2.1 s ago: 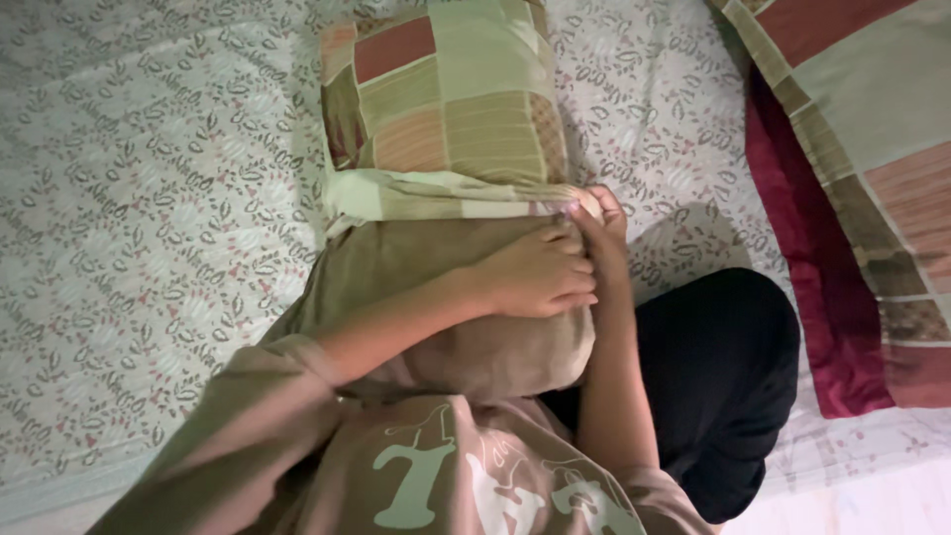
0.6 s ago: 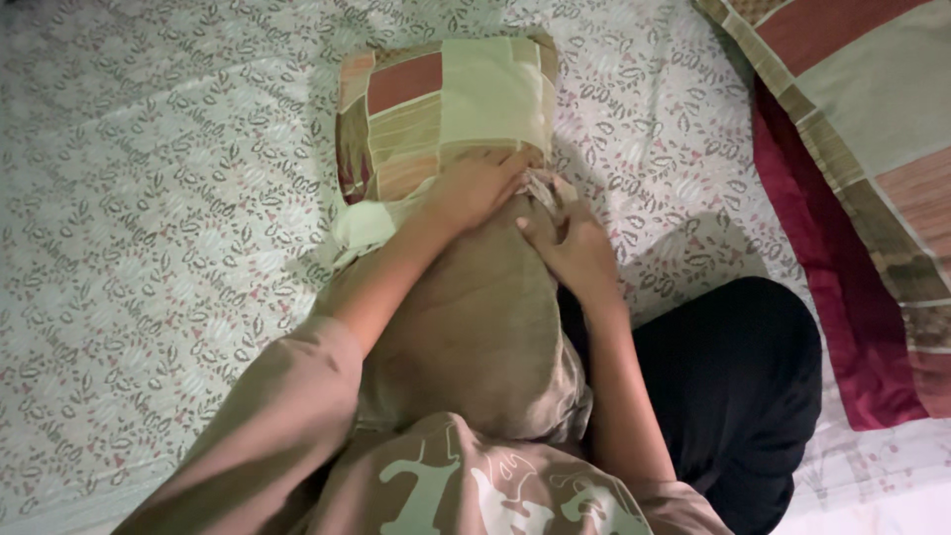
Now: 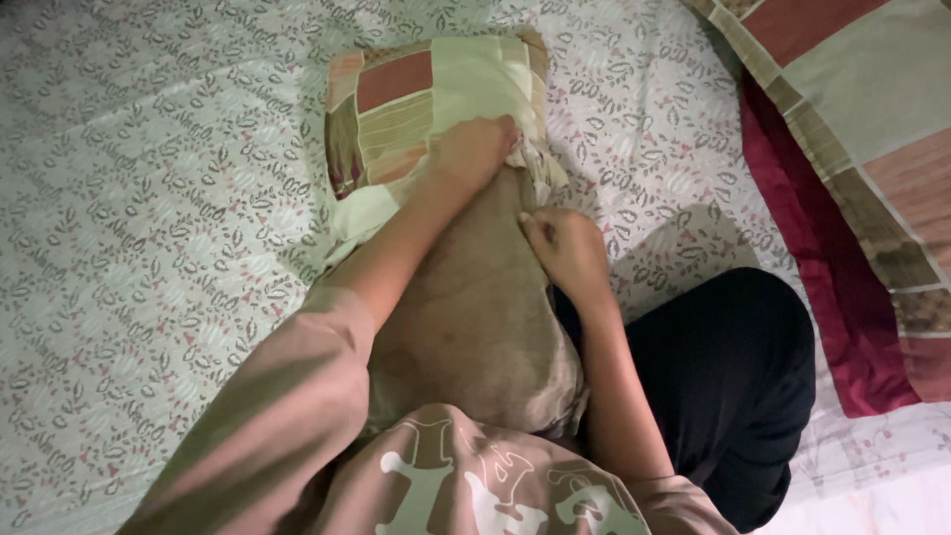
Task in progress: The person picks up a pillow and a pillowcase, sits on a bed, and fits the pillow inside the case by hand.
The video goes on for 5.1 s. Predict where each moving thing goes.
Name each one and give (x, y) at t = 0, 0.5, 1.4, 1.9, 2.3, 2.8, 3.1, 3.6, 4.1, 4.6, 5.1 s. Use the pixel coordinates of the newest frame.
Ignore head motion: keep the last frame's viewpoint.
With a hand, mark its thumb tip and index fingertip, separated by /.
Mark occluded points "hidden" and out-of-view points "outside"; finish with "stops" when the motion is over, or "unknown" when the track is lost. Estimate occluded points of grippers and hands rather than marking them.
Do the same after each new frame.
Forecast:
brown pillow: (458, 282) (467, 273) (465, 273) (455, 297) (448, 309) (446, 306) (460, 294) (465, 287) (467, 287) (457, 282) (461, 279)
patchwork pillowcase: (431, 122) (432, 113) (435, 117) (443, 125) (470, 93) (474, 94) (488, 109) (501, 114) (505, 107) stops
left hand: (510, 133)/(501, 136) (511, 120)/(505, 106) (561, 214)/(554, 206) (534, 229)/(521, 225) (541, 245)/(529, 236) (558, 225)/(537, 229) (594, 225)/(580, 222) (407, 206)/(371, 157) (396, 150)/(382, 144) (399, 196)/(378, 142) (379, 170)/(377, 167)
right hand: (524, 218)/(540, 232) (532, 218)/(541, 232) (546, 192)/(532, 188) (531, 154)/(527, 150) (546, 98)/(544, 81) (575, 80)/(570, 80) (596, 119)/(606, 94) (459, 210)/(449, 196) (472, 226)/(466, 195) (480, 227)/(472, 196) (481, 226)/(474, 196)

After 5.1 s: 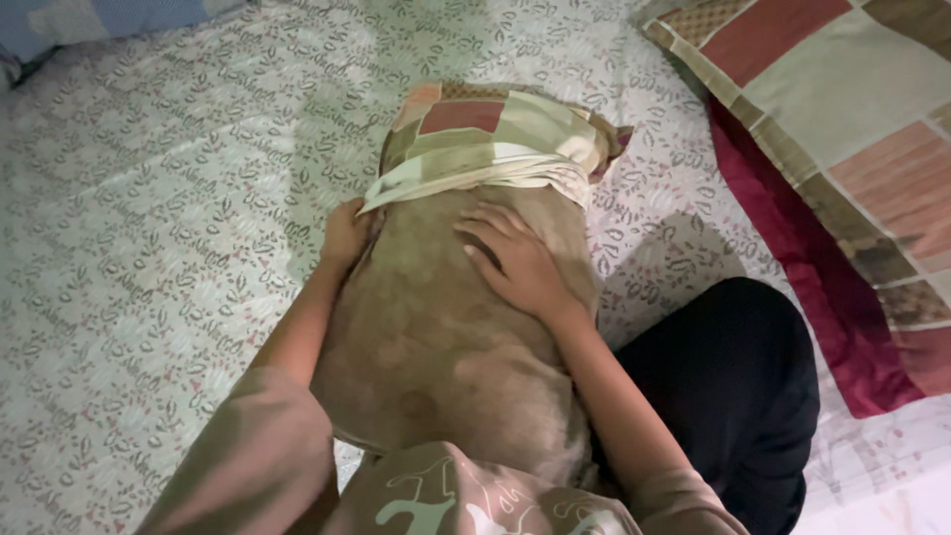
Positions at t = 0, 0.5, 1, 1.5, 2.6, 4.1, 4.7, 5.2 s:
brown pillow: (453, 305) (454, 296) (463, 317) (474, 317) (487, 320) (473, 304) (472, 303) (484, 305)
patchwork pillowcase: (490, 141) (497, 135) (543, 114) (546, 117) (538, 123) (527, 134) (530, 130) (576, 131)
left hand: (373, 211)/(371, 208) (386, 157)/(402, 164) (497, 142)/(514, 158) (490, 169)/(497, 175) (439, 95)/(453, 74) (598, 237)/(604, 231) (608, 222)/(614, 212) (590, 263)/(607, 253)
right hand: (469, 253)/(460, 225) (511, 233)/(502, 215) (405, 245)/(398, 213) (427, 233)/(434, 215) (420, 237)/(434, 247) (618, 216)/(623, 200) (621, 214)/(627, 201) (662, 202)/(662, 204)

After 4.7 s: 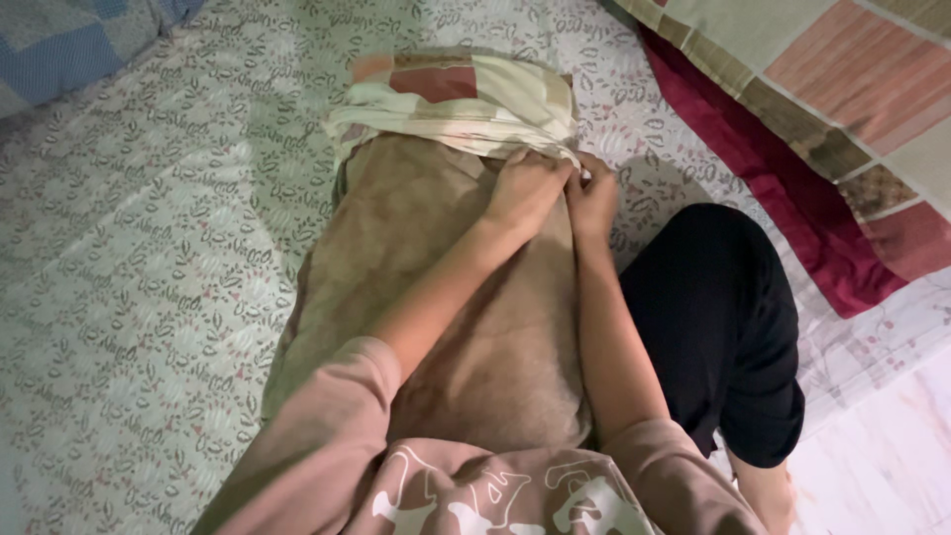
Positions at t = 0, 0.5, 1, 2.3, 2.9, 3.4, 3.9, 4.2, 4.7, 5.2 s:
brown pillow: (438, 290) (440, 290) (439, 296) (440, 298) (441, 290) (439, 286) (441, 285) (440, 281) (448, 271) (463, 267)
patchwork pillowcase: (458, 101) (501, 92) (511, 88) (519, 82) (517, 96) (513, 94) (515, 100) (517, 91) (512, 101) (511, 97)
left hand: (556, 177)/(560, 166) (538, 225)/(551, 210) (525, 237)/(535, 228) (586, 239)/(567, 245) (574, 216)/(551, 228) (576, 216)/(555, 225) (586, 222)/(566, 228) (586, 230)/(572, 237) (574, 199)/(557, 215) (561, 166)/(541, 191)
right hand: (571, 166)/(575, 152) (604, 146)/(606, 147) (622, 144)/(640, 151) (615, 153)/(631, 147) (589, 193)/(603, 165) (598, 153)/(606, 145) (611, 146)/(614, 140) (625, 141)/(632, 133) (608, 151)/(627, 122) (588, 137)/(621, 120)

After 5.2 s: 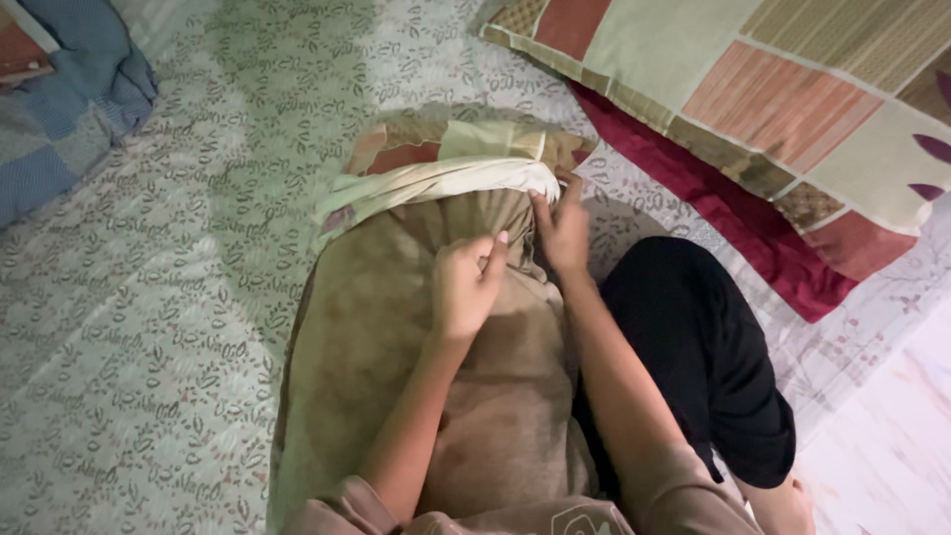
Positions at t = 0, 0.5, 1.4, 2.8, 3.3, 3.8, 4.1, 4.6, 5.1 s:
brown pillow: (428, 349) (419, 355) (421, 359) (416, 363) (414, 360) stops
left hand: (505, 235)/(492, 260) (503, 244)/(467, 268) (513, 230)/(517, 227) (524, 239)/(519, 235) (532, 252)/(528, 245) (529, 247)/(523, 247) (529, 249)/(522, 252) (532, 258)/(525, 258) (531, 280)/(524, 278)
right hand: (532, 191)/(561, 170) (539, 191)/(543, 164) (556, 195)/(569, 172) (550, 193)/(558, 170) (575, 174)/(569, 176) (554, 199)/(600, 154) (557, 196)/(568, 156) (569, 176)/(564, 173) (578, 166)/(579, 156)

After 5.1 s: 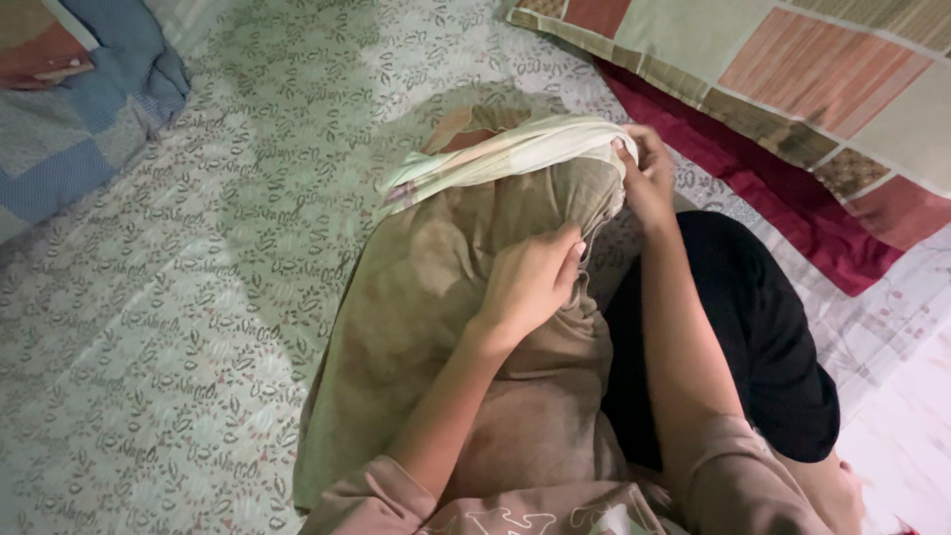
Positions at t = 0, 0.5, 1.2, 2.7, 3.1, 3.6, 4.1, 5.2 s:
brown pillow: (458, 324) (462, 319) (468, 323) (516, 312) (488, 309) (477, 308) (474, 315) (461, 314)
patchwork pillowcase: (505, 146) (496, 141) (504, 148) (489, 125) (401, 102) (376, 108) (290, 113) (268, 100)
left hand: (579, 246)/(571, 244) (570, 234)/(563, 236) (583, 269)/(576, 265) (445, 124)/(429, 121) (343, 102)/(328, 111) (309, 87)/(312, 103) (178, 98)/(208, 80) (136, 108)/(156, 76)
right hand: (617, 141)/(617, 132) (611, 160)/(622, 124) (608, 145)/(610, 128) (655, 151)/(627, 164) (626, 142)/(605, 174) (619, 153)/(629, 195) (648, 162)/(646, 206) (656, 157)/(660, 204)

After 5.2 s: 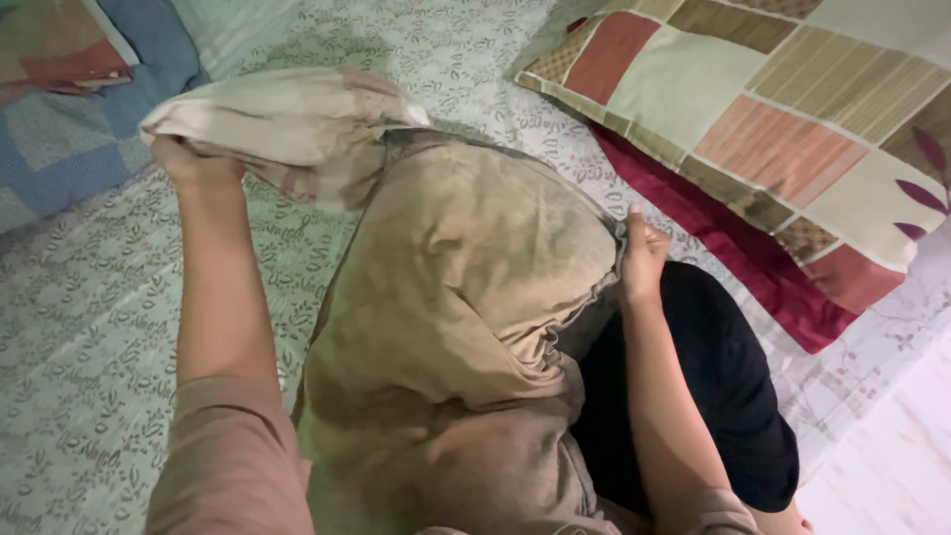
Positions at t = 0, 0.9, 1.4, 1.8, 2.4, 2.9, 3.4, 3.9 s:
brown pillow: (446, 339) (443, 362) (465, 348) (467, 327) (451, 267) (471, 203) (482, 210) (465, 127)
patchwork pillowcase: (290, 126) (152, 318) (270, 324) (270, 324) (270, 324) (270, 324) (270, 324) hidden
left hand: (167, 120)/(191, 94) (124, 212)/(126, 203) (377, 227)/(377, 233) (399, 218)/(385, 237) (350, 173)/(321, 165) (471, 201)/(452, 169) (490, 167)/(467, 137) (534, 50)/(509, 32)
right hand: (635, 210)/(637, 252) (638, 212)/(633, 250) (636, 214)/(628, 234) (576, 248)/(558, 265) (544, 220)/(580, 165) (523, 215)/(540, 182) (550, 214)/(536, 188) outside

